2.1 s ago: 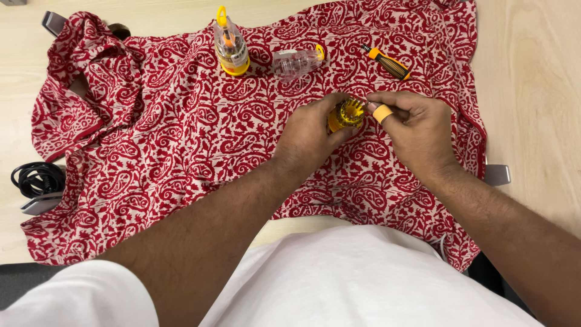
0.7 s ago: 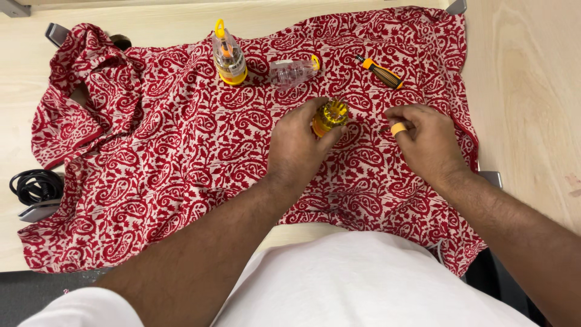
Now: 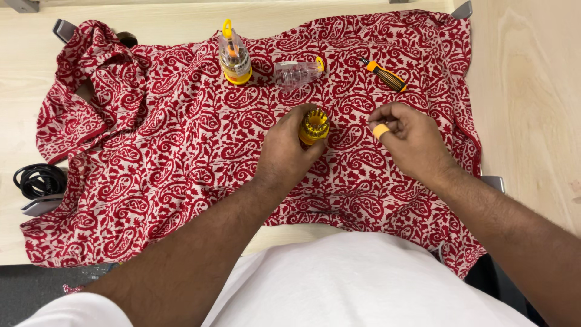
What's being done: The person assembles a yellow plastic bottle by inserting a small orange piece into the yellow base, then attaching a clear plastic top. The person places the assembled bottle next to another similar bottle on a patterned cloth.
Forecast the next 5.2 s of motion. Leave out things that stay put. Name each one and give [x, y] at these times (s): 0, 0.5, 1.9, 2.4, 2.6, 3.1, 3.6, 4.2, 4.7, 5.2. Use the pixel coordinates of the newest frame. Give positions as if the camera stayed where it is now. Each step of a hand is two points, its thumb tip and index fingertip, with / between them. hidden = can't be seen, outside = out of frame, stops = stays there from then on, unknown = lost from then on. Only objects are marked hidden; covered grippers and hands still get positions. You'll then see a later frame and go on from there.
yellow bit-holder base: [314, 126] [321, 130] [316, 133] [315, 133] [317, 133] [315, 134] [314, 133] [316, 136] [311, 139] [302, 134]
orange and black screwdriver handle: [385, 75] [385, 75] [389, 75] [376, 99] [362, 88] [343, 100] [328, 114] [319, 125] [316, 125] [313, 117]
clear plastic top with yellow loop: [299, 73] [299, 73] [299, 73] [299, 73] [299, 73] [299, 73] [299, 73] [299, 73] [305, 79] [343, 98]
left hand: [324, 142]/[313, 107] [330, 149]/[322, 114] [328, 152]/[311, 115] [328, 151]/[312, 116] [327, 151]/[312, 117] [332, 146]/[316, 115] [329, 147]/[318, 116] [331, 153]/[314, 116] [324, 152]/[308, 120] [311, 148]/[299, 112]
right hand: [377, 129]/[375, 122] [352, 127]/[346, 120] [391, 89]/[395, 61] [383, 114]/[385, 95] [364, 105]/[359, 93] [343, 115]/[340, 104] [332, 123]/[333, 118] [343, 112]/[336, 98] [326, 102]/[314, 64] [363, 99]/[360, 84]

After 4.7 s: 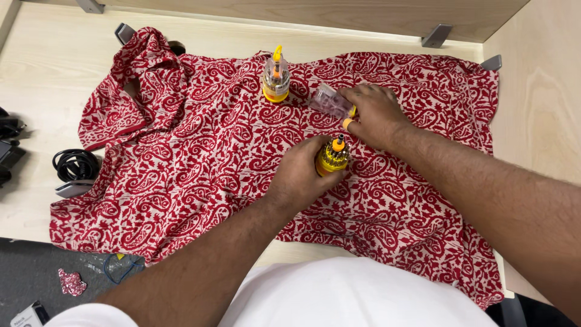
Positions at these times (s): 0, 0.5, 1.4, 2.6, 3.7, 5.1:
orange and black screwdriver handle: [338, 146] [335, 138] [342, 146] [346, 147] [351, 149] [352, 150]
clear plastic top with yellow loop: [331, 102] [367, 125] [367, 137] [354, 147] [356, 150] [357, 152]
left hand: [342, 173]/[330, 141] [330, 168]/[323, 132] [332, 174]/[328, 135] stops
right hand: [347, 126]/[341, 89] [385, 128]/[383, 113] [388, 136]/[373, 121] [361, 152]/[353, 133] [363, 158]/[354, 137] [362, 159]/[350, 137]

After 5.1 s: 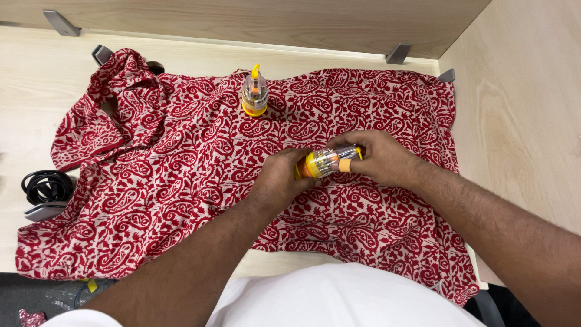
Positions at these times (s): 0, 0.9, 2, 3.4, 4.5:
yellow bit-holder base: [308, 166] [307, 167] [307, 166] [308, 149] [305, 148]
orange and black screwdriver handle: [331, 158] [332, 158] [331, 159] [333, 145] [330, 142]
clear plastic top with yellow loop: [336, 158] [335, 158] [336, 159] [338, 144] [335, 142]
left hand: [316, 185]/[312, 154] [319, 184]/[314, 154] [319, 184]/[313, 155] [299, 129]/[309, 147] [294, 134]/[309, 151]
right hand: [341, 166]/[329, 146] [335, 166]/[324, 145] [337, 163]/[336, 149] [336, 154]/[330, 136] [334, 155]/[327, 131]

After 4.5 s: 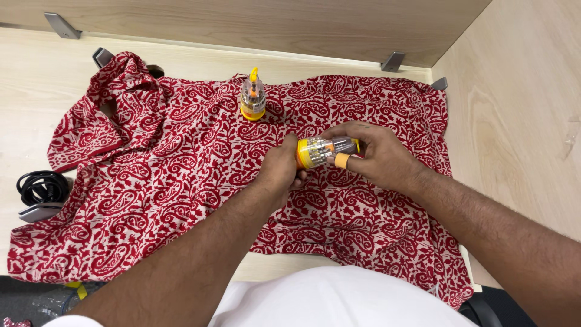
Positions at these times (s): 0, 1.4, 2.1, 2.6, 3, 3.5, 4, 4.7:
right hand: [332, 161]/[325, 138] [332, 161]/[325, 137] [339, 151]/[333, 135] [325, 161]/[322, 134] [328, 158]/[329, 140] [334, 162]/[318, 137] [338, 160]/[327, 136] [334, 158]/[330, 127]

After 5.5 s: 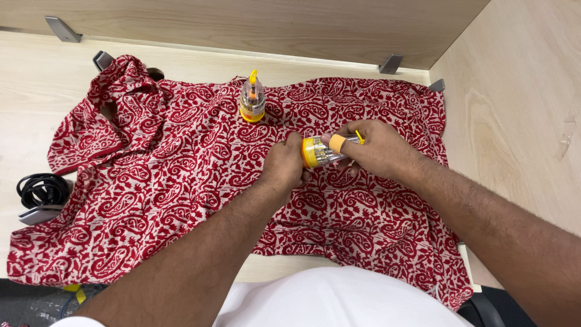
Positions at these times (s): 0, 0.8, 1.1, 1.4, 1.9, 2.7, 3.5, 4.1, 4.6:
orange and black screwdriver handle: [330, 147] [331, 147] [331, 147] [329, 149] [330, 143] [331, 148] [336, 155] stops
clear plastic top with yellow loop: [337, 146] [336, 147] [334, 148] [334, 148] [333, 143] [337, 148] [338, 155] [336, 160] [334, 159]
left hand: [296, 137]/[304, 153] [295, 138]/[306, 156] [293, 138]/[302, 156] [290, 136]/[302, 152] [291, 135]/[303, 152] [296, 136]/[308, 157] [298, 132]/[303, 154] [306, 150]/[305, 159] [303, 149]/[300, 157]
right hand: [330, 141]/[341, 139] [333, 158]/[329, 135] [330, 158]/[330, 137] [335, 148]/[332, 143] [329, 150]/[332, 134] [327, 151]/[331, 139] [344, 138]/[347, 163] [330, 179]/[339, 154] [332, 171]/[344, 170]

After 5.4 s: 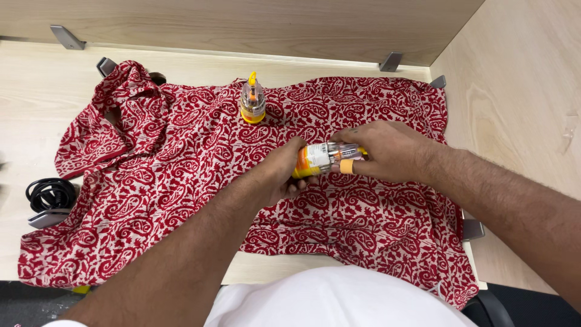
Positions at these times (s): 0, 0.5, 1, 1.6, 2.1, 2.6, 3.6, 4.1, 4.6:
yellow bit-holder base: [304, 163] [302, 159] [318, 153] [333, 159] [350, 160] [352, 157] [344, 156] [335, 166] [335, 175]
orange and black screwdriver handle: [332, 154] [327, 151] [337, 135] [347, 129] [353, 126] [351, 125] [340, 124] [334, 138] [332, 147]
clear plastic top with yellow loop: [336, 153] [329, 150] [339, 134] [348, 128] [353, 123] [350, 120] [339, 120] [334, 133] [332, 143]
clear and yellow screwdriver kit bottle: [252, 102] [252, 102] [251, 101] [275, 109] [299, 136] [302, 137] [303, 136] [308, 147] [308, 157]
left hand: [300, 143]/[315, 166] [291, 136]/[299, 155] [265, 115]/[226, 86] [277, 108]/[270, 105] [306, 125]/[306, 123] [306, 126]/[311, 131] [303, 127]/[302, 128] [312, 145]/[296, 139] [314, 153]/[298, 150]
right hand: [341, 169]/[334, 141] [335, 160]/[334, 147] [336, 142]/[338, 136] [349, 126]/[342, 122] [350, 133]/[344, 124] [358, 124]/[341, 127] [355, 126]/[337, 134] [343, 146]/[341, 145] [341, 156]/[343, 152]

